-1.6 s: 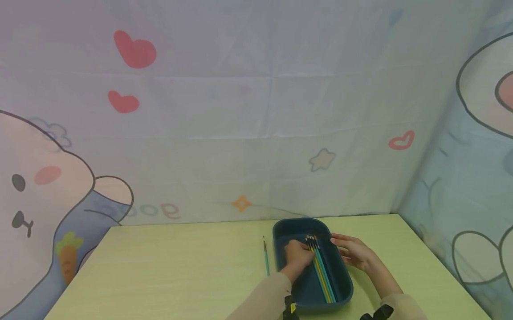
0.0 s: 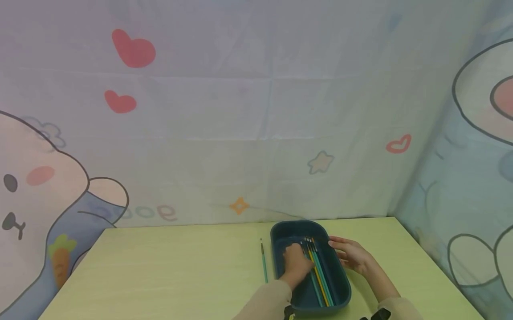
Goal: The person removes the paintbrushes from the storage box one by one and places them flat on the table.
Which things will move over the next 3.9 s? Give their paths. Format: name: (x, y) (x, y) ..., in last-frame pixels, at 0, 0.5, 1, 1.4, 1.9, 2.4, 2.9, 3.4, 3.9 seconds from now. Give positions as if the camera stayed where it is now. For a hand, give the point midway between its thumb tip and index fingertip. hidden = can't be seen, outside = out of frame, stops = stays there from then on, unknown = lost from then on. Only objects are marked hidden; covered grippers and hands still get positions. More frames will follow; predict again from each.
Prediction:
teal green paintbrush: (313, 276) (310, 275) (310, 274) (311, 271) (313, 268) (314, 266) (312, 266) (309, 266) (305, 266)
left hand: (302, 254) (301, 253) (304, 252) (303, 244) (305, 240) (305, 239) (304, 238) (300, 239) (297, 238)

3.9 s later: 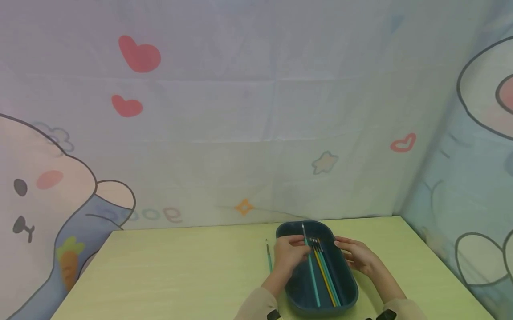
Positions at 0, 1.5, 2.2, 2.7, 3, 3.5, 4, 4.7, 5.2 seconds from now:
teal green paintbrush: (311, 267) (294, 268) (287, 270) (285, 271) (283, 270) (278, 272) (273, 273) (269, 274) (268, 274)
left hand: (302, 238) (286, 240) (280, 242) (278, 242) (275, 243) (272, 244) (267, 247) (264, 248) (263, 249)

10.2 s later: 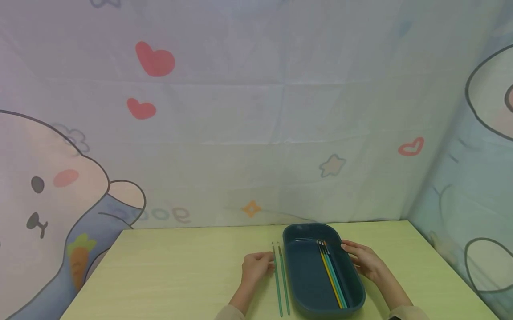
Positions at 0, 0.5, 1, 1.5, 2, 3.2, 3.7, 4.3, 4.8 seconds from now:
left hand: (270, 249) (272, 246) (278, 241) (285, 240) (290, 240) (301, 238) (305, 238) (310, 240) (314, 241)

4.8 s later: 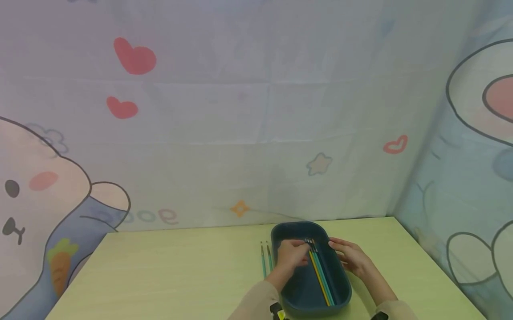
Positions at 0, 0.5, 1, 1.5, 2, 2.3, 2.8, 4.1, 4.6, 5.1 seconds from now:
left hand: (302, 240) (304, 242) (308, 243) (308, 244) (308, 253) (309, 254) (307, 259) (307, 254) (308, 249) (310, 243)

